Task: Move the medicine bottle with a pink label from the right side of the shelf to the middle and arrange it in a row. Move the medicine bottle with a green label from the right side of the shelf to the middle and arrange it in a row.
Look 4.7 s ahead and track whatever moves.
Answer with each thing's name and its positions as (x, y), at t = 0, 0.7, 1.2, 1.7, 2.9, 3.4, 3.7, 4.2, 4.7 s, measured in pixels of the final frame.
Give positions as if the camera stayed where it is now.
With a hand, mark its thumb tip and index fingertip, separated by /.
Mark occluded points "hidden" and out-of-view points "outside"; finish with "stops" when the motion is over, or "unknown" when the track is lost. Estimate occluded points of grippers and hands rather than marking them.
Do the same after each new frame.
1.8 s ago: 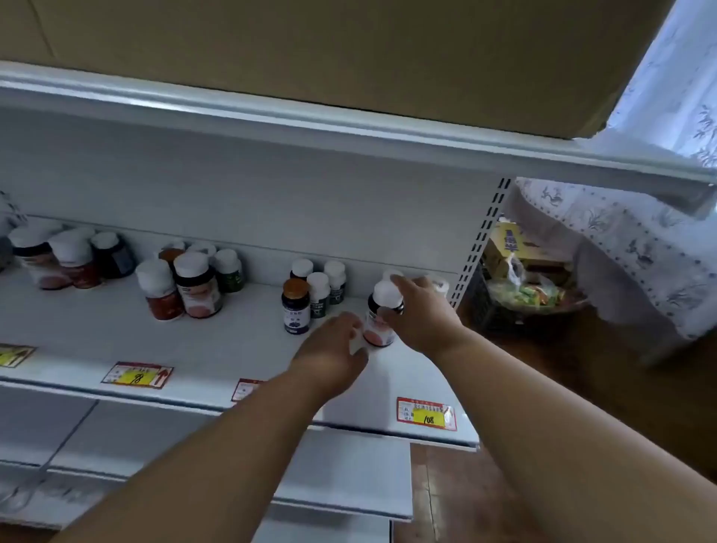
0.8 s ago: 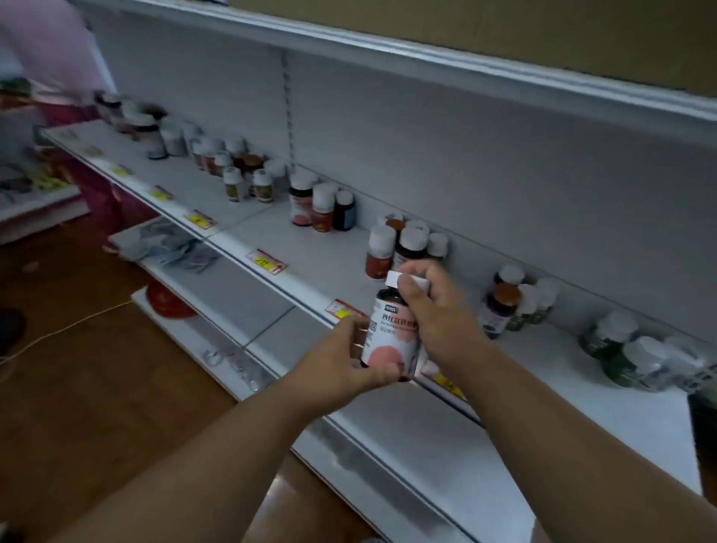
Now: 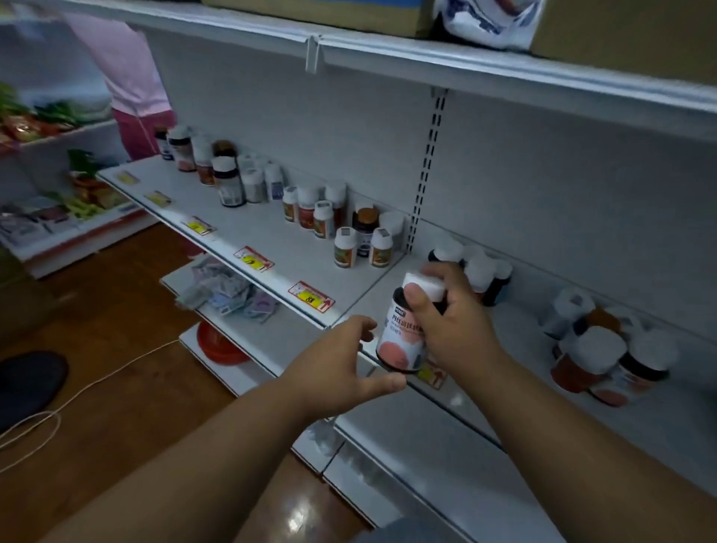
pink-label bottle with white cap: (409, 325) (402, 312) (407, 306) (395, 301) stops
left hand: (406, 382)/(378, 321) (394, 347)/(393, 308) (398, 346)/(390, 307) (501, 441)/(499, 410) outside outside outside outside/(701, 471) outside
right hand: (409, 287)/(416, 275) (385, 294)/(413, 268) (391, 290)/(422, 262) (567, 420)/(598, 390) outside outside outside outside outside

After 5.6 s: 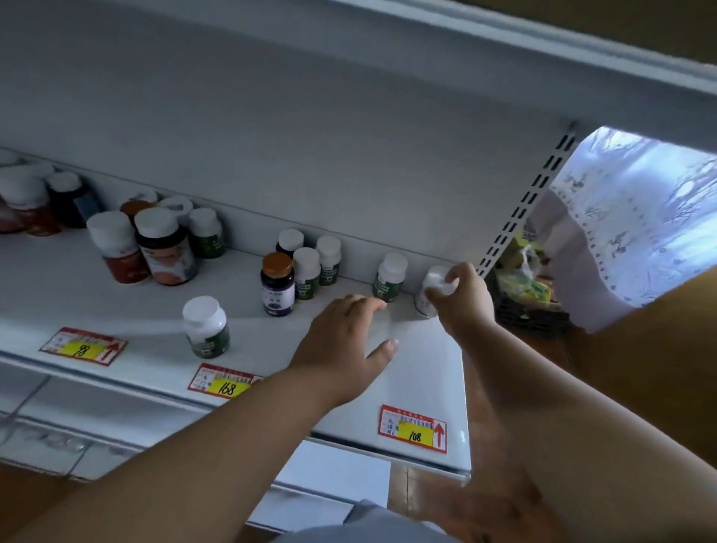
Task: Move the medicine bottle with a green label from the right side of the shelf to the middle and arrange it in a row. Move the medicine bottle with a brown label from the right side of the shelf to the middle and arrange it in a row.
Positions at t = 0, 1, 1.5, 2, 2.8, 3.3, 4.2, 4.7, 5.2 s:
white cylindrical bottle: (436, 291) (392, 375) stops
small white bottle with green label: (389, 278) (389, 278) (389, 278) (388, 282) (303, 324) (243, 342) (247, 337) stops
dark bottle with brown cap: (278, 284) (278, 284) (278, 284) (278, 284) (278, 284) (278, 284) (260, 277) (79, 270) (51, 287)
left hand: (392, 338)/(381, 300) (380, 417)/(367, 356) (394, 410)/(370, 348) (389, 387)/(358, 316) (257, 323)/(257, 308) (219, 344)/(234, 301) (189, 285)/(189, 261) (55, 311)/(66, 268) (60, 331)/(78, 288)
right hand: (426, 288)/(445, 278) (383, 378)/(401, 351) (381, 383)/(396, 355) (388, 275)/(391, 254) (298, 311)/(298, 288) (229, 339)/(236, 314) (251, 261)/(261, 237) (54, 245)/(63, 231) (19, 271)/(39, 258)

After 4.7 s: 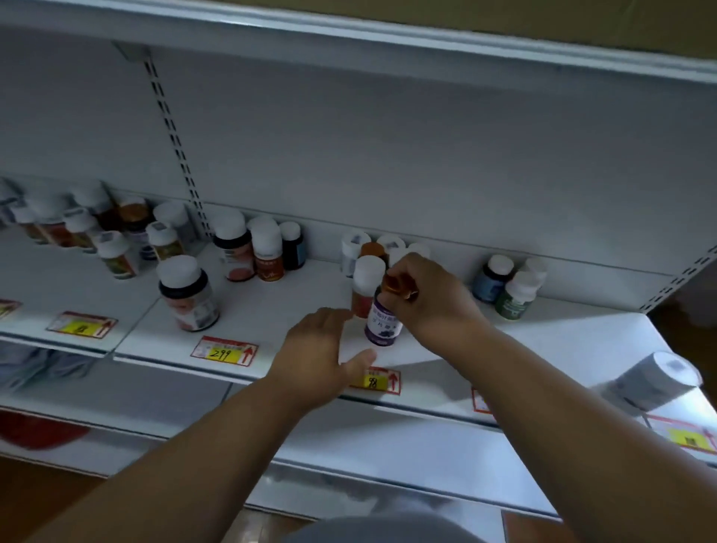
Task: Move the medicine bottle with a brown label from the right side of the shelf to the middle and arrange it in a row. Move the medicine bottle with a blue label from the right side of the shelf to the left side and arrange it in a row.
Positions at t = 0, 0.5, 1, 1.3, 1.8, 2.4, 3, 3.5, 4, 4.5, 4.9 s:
dark bottle with brown cap: (388, 312) (341, 327) stops
small white bottle with green label: (516, 296) (516, 296) (516, 296) (516, 296) (512, 298) (544, 356) (547, 370) stops
small white bottle with green label: (534, 274) (534, 274) (534, 274) (534, 274) (534, 274) (534, 274) (534, 274) (529, 290) (482, 316) (489, 316) (500, 320)
left hand: (371, 349)/(351, 310) (355, 366)/(335, 325) (344, 361)/(327, 328) (357, 325)/(332, 283) (504, 320)/(487, 283) (530, 372)/(516, 331) (555, 372)/(522, 316) (530, 335)/(506, 310) (473, 376)/(491, 349) (473, 368)/(486, 350) (486, 327)/(493, 308)
right hand: (381, 293)/(392, 281) (329, 317)/(340, 303) (321, 318)/(337, 303) (373, 286)/(383, 275) (516, 284)/(523, 266) (550, 348)/(543, 318) (559, 318)/(545, 299) (529, 285)/(533, 264) (470, 322)/(466, 295) (469, 311)/(470, 295) (496, 281)/(493, 268)

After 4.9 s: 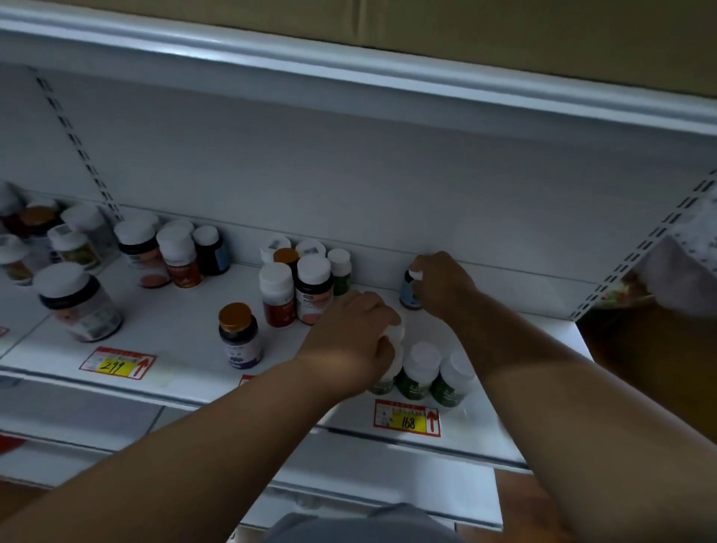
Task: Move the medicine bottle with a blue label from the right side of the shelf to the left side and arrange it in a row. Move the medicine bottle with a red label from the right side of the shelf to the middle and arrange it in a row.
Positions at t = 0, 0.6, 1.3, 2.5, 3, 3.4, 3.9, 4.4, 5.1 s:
dark bottle with blue label: (412, 288) (412, 281) outside outside outside outside outside outside outside
left hand: (382, 337)/(393, 317) (375, 321)/(369, 291) outside outside outside outside outside outside outside
right hand: (414, 286)/(414, 273) (414, 268)/(417, 259) outside outside outside outside outside outside outside

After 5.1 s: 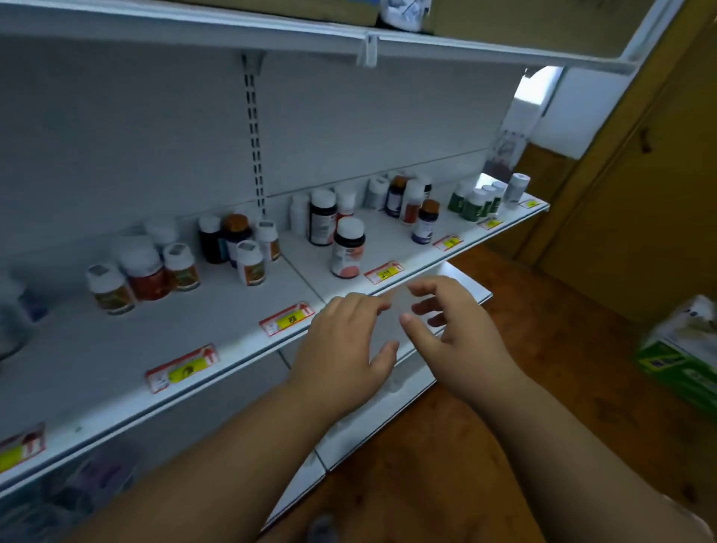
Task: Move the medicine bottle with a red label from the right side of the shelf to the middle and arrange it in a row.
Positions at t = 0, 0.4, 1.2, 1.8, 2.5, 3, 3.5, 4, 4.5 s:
white bottle with red label: (412, 202) (412, 202) (408, 198) (409, 178) (238, 289) (144, 318) (138, 328) (125, 330) (125, 330)
left hand: (397, 339)/(387, 303) (452, 241)/(446, 220) (422, 204)/(409, 191) (445, 183)/(412, 174) (270, 316)/(220, 307) (170, 352)/(125, 339) (160, 368)/(126, 355) (191, 314)/(156, 280) (448, 264)/(432, 235)
right hand: (402, 311)/(406, 284) (464, 226)/(465, 213) (420, 193)/(404, 180) (411, 147)/(411, 142) (233, 282)/(220, 247) (125, 318)/(114, 282) (118, 334)/(117, 300) (200, 276)/(200, 244) (454, 235)/(452, 222)

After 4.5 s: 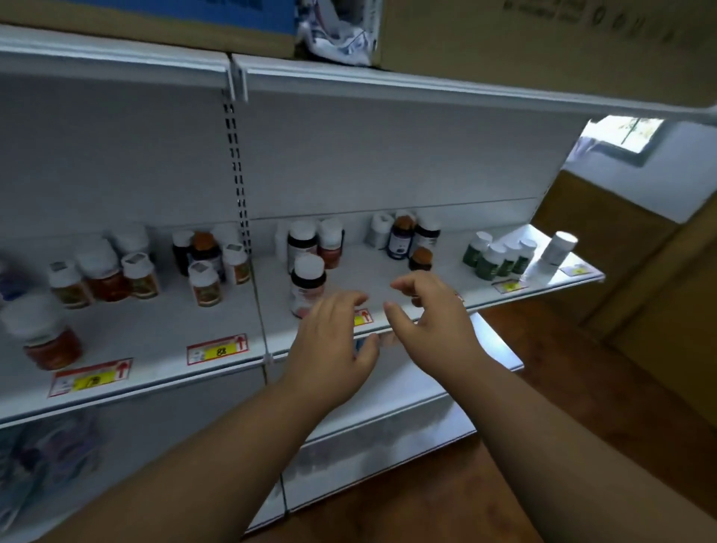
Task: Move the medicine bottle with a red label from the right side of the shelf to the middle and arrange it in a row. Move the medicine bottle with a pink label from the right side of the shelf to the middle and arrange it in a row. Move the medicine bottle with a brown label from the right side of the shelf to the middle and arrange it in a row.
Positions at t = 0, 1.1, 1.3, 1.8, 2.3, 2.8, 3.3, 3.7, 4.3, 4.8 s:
pink-label bottle with white cap: (426, 236) (425, 237) (427, 235) (434, 195) (359, 243) (342, 275) stops
dark bottle with brown cap: (400, 237) (400, 237) (400, 237) (400, 237) (400, 237) (400, 237) (400, 237) (396, 240) (420, 222) (452, 249)
left hand: (374, 335)/(364, 295) (433, 244)/(422, 225) (434, 244)/(423, 226) (426, 230)/(409, 210) (341, 268)/(324, 230) (322, 288)/(320, 247) (343, 268)/(323, 233) (393, 237)/(375, 213) (441, 229)/(410, 202) (441, 270)/(425, 225)
right hand: (386, 301)/(390, 285) (426, 243)/(425, 212) (427, 240)/(430, 212) (433, 203)/(441, 166) (356, 249)/(361, 209) (343, 285)/(342, 250) (371, 220)/(371, 211) (398, 227)/(400, 216) (432, 189)/(430, 188) (458, 225)/(460, 221)

